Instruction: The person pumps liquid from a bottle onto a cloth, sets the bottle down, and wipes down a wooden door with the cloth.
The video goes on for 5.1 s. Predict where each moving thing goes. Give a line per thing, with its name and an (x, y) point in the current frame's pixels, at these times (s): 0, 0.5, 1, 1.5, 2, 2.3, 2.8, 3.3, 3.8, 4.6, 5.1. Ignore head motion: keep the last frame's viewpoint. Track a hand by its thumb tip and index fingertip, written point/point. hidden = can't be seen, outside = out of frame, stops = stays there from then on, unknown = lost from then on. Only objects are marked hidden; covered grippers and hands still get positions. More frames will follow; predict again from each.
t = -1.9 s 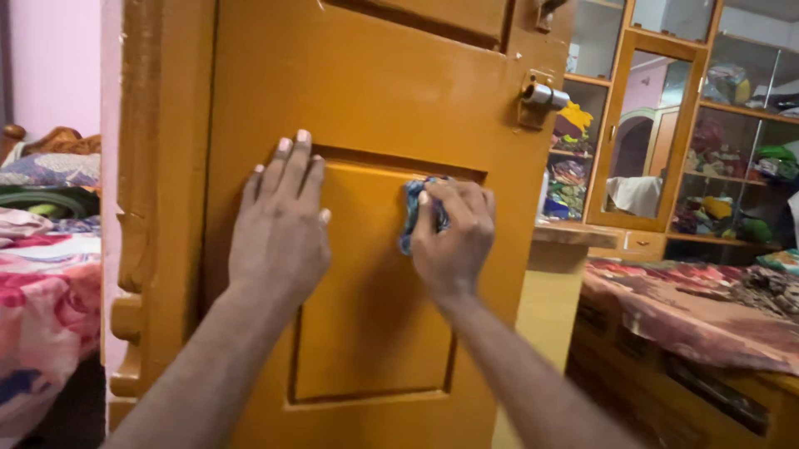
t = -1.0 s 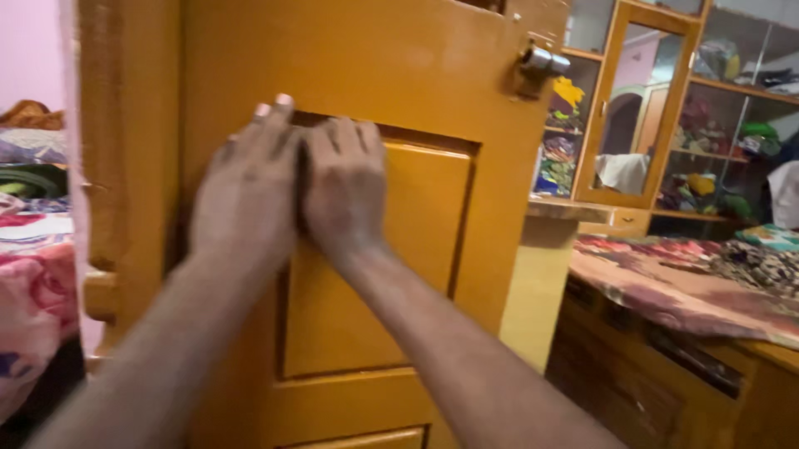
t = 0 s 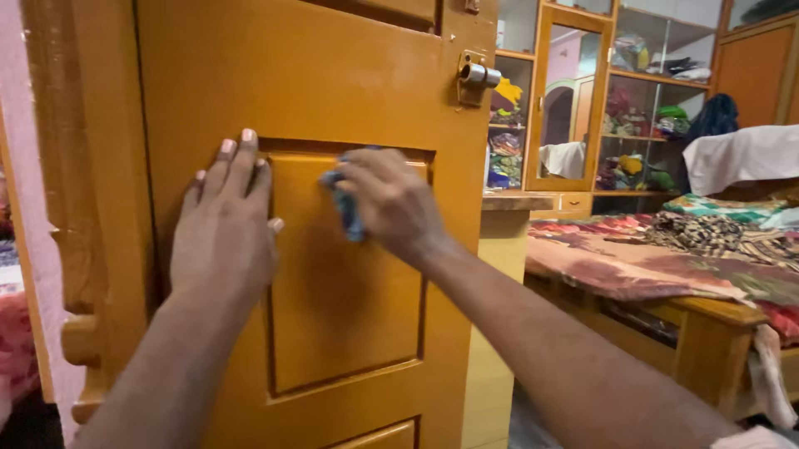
blue patterned cloth: (351, 197) (316, 170) (392, 183) (431, 202) (346, 176) (360, 269) (355, 206) (367, 224) (363, 395) (365, 430) (360, 441)
left hand: (273, 225)/(259, 163) (274, 237)/(277, 166) (325, 218)/(288, 151) (329, 221)/(295, 157) (305, 232)/(304, 160) (325, 248)/(305, 168) (332, 277)/(302, 224) (331, 281)/(305, 227) (334, 404)/(306, 358) (307, 427)/(311, 400) outside/(329, 422)
right hand: (349, 186)/(347, 169) (314, 183)/(307, 157) (405, 166)/(402, 161) (426, 186)/(423, 176) (345, 190)/(339, 156) (373, 288)/(367, 254) (365, 216)/(358, 189) (394, 215)/(371, 199) (397, 399)/(369, 379) (385, 425)/(378, 407) outside/(354, 439)

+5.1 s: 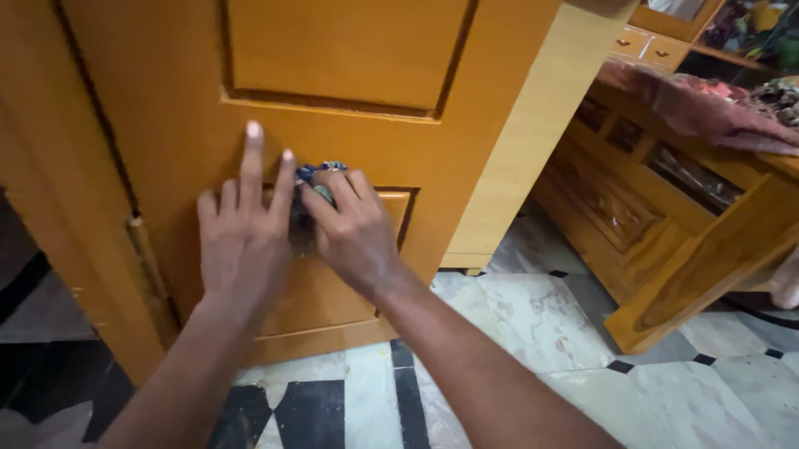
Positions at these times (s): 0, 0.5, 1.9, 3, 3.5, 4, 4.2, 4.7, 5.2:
blue patterned cloth: (315, 190) (318, 198) outside outside outside outside outside outside outside
left hand: (271, 206)/(278, 154) (279, 222)/(283, 197) unknown
right hand: (316, 210)/(305, 181) (331, 204)/(331, 183) outside outside outside outside outside outside outside

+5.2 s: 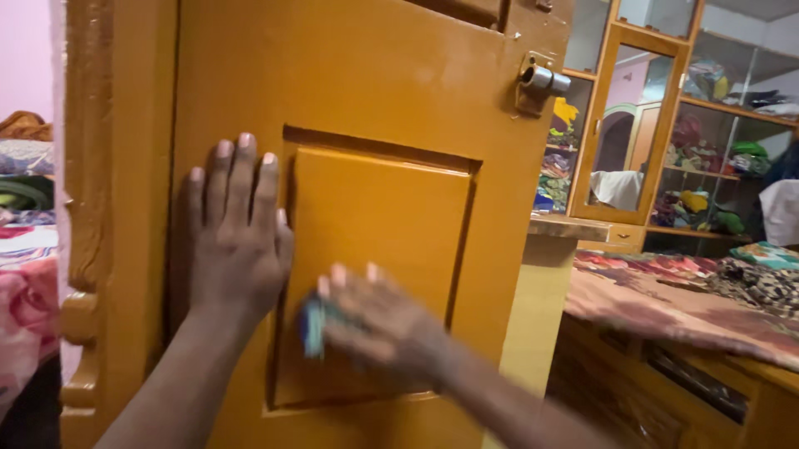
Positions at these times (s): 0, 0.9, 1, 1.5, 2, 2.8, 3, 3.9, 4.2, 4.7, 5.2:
blue patterned cloth: (318, 324) (365, 146) (318, 238) (381, 173) (384, 154) (319, 379) (359, 340) (342, 167) (419, 181) (343, 165) (404, 181)
left hand: (277, 215)/(268, 158) (289, 225)/(278, 170) (283, 225)/(272, 170) (288, 229)/(280, 175) (273, 236)/(298, 182) (276, 248)/(304, 192) (278, 245)/(302, 192) (344, 252)/(322, 190) (334, 214)/(320, 174) (308, 194)/(313, 183) (294, 185)/(310, 175)
right hand: (344, 329)/(317, 319) (363, 179)/(363, 142) (337, 277)/(324, 250) (384, 215)/(381, 184) (397, 205)/(372, 176) (359, 387)/(333, 356) (393, 351)/(374, 328) (359, 191)/(351, 160) (438, 207)/(428, 185) (364, 188)/(350, 154) (411, 209)/(402, 184)

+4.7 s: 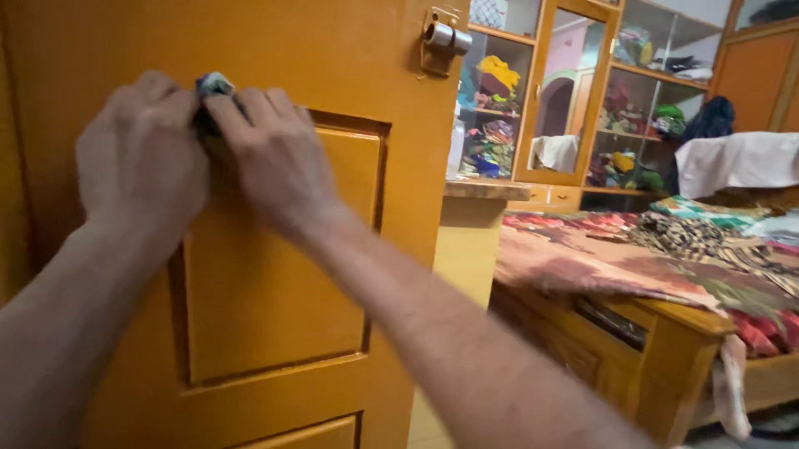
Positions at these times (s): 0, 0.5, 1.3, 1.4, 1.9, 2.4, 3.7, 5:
blue patterned cloth: (216, 97) (295, 119) (198, 111) (204, 105) (333, 114) (307, 313) (276, 279) (328, 125)
left hand: (184, 134)/(189, 122) (167, 125)/(188, 114) (171, 113)/(180, 112) (177, 116)/(186, 110) (166, 139)/(177, 116) (227, 199)/(189, 140) (223, 215)/(194, 146) (220, 214)/(186, 148)
right hand: (246, 125)/(224, 84) (306, 150)/(294, 121) (214, 140)/(204, 103) (223, 135)/(218, 96) (337, 144)/(330, 120) (330, 337)/(301, 315) (309, 287)/(273, 279) (347, 155)/(325, 127)

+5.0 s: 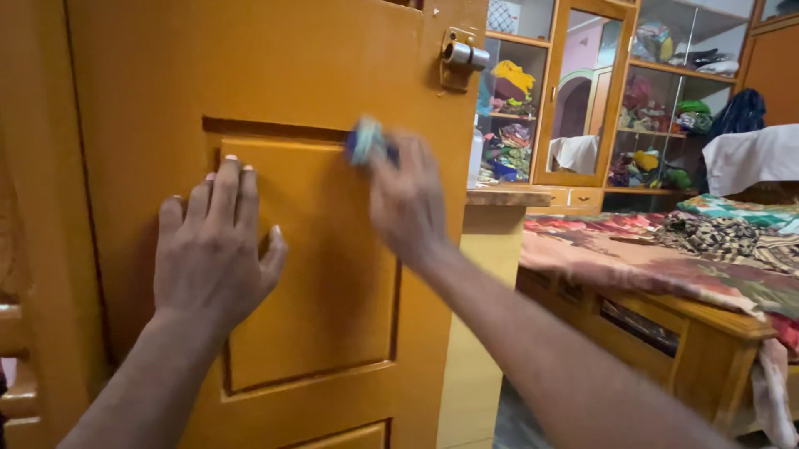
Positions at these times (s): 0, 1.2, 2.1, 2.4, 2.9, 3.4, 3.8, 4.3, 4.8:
blue patterned cloth: (368, 145) (400, 158) (397, 334) (394, 300) (297, 196) (269, 232) (228, 289) (202, 144) (209, 350)
left hand: (271, 231)/(242, 172) (290, 203)/(262, 143) (363, 381)/(377, 331) (343, 290)/(336, 243) (250, 210)/(227, 156) (242, 221)/(227, 181) (168, 202)/(164, 162) (177, 220)/(165, 167) (172, 226)/(156, 160)
right hand: (386, 172)/(365, 147) (419, 185)/(404, 159) (419, 376)/(396, 336) (414, 328)/(402, 292) (319, 232)/(313, 196) (312, 231)/(278, 217) (238, 325)/(206, 299) (246, 172)/(202, 151) (247, 349)/(216, 340)

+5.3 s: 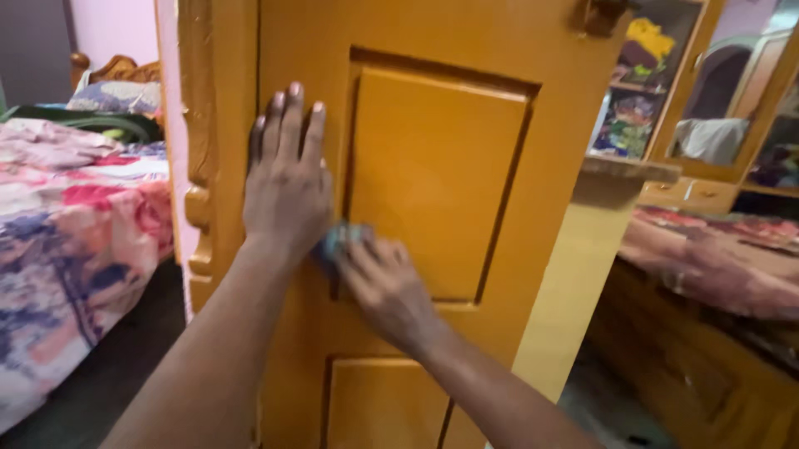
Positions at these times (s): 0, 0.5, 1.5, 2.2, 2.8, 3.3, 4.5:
blue patterned cloth: (343, 244) (331, 90) (448, 89) (412, 88) (452, 256) (439, 91) (404, 98)
left hand: (319, 167)/(312, 103) (314, 180)/(304, 111) (335, 128)/(316, 74) (364, 130)/(352, 72) (376, 205)/(343, 146) (385, 253)/(355, 198) (345, 147)/(344, 87)
right hand: (363, 276)/(338, 250) (370, 107)/(345, 66) (484, 119)/(471, 83) (450, 112)/(439, 81) (465, 281)/(461, 255) (458, 134)/(447, 97) (445, 119)/(430, 93)

